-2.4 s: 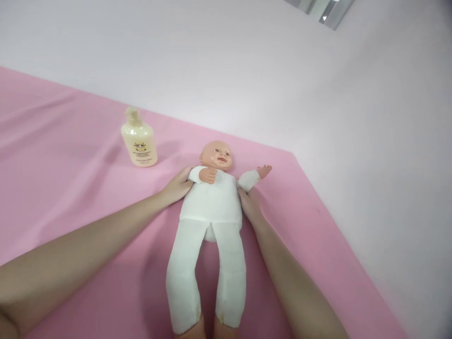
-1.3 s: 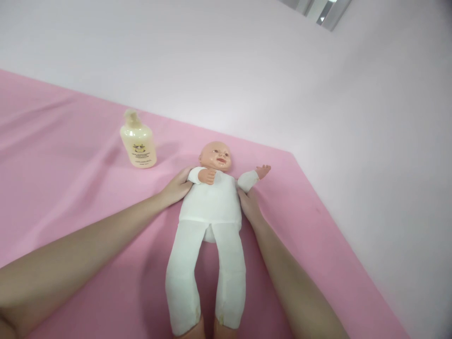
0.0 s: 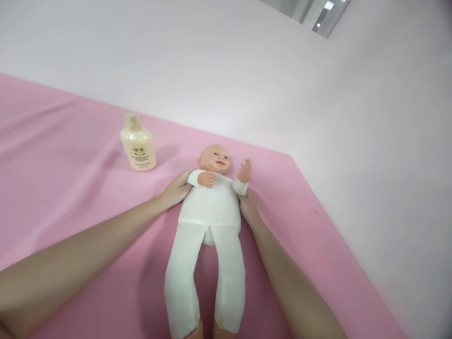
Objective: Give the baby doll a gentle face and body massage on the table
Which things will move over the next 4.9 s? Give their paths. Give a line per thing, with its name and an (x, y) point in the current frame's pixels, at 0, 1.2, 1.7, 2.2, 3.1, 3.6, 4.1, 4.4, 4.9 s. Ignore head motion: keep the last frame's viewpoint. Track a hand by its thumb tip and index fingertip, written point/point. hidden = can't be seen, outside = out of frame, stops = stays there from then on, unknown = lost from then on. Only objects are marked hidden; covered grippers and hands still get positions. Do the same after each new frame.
left hand: (194, 183)/(202, 172) (194, 182)/(201, 171) (195, 174)/(194, 166) (199, 181)/(202, 168) stops

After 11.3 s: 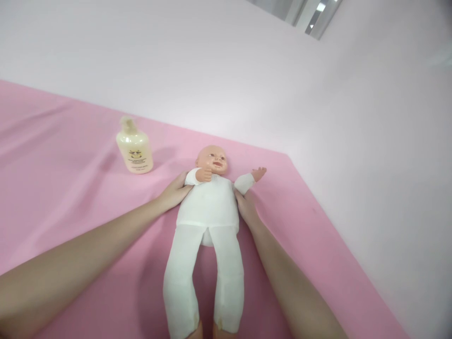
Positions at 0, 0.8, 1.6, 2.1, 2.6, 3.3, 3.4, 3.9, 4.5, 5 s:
right hand: (235, 187)/(233, 184) (235, 187)/(234, 182) (235, 187)/(233, 183) (235, 187)/(234, 182) (235, 187)/(237, 180) (235, 187)/(237, 180) (235, 187)/(237, 180) (234, 187)/(239, 179) stops

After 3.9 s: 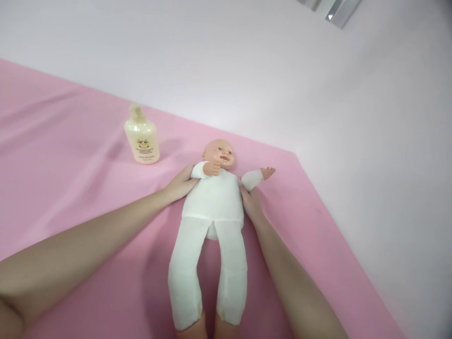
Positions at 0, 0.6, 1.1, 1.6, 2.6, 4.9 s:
right hand: (240, 183)/(245, 175) (240, 183)/(246, 173) (241, 183)/(248, 174) (240, 183)/(247, 174) (241, 183)/(246, 175) (241, 184)/(236, 180)

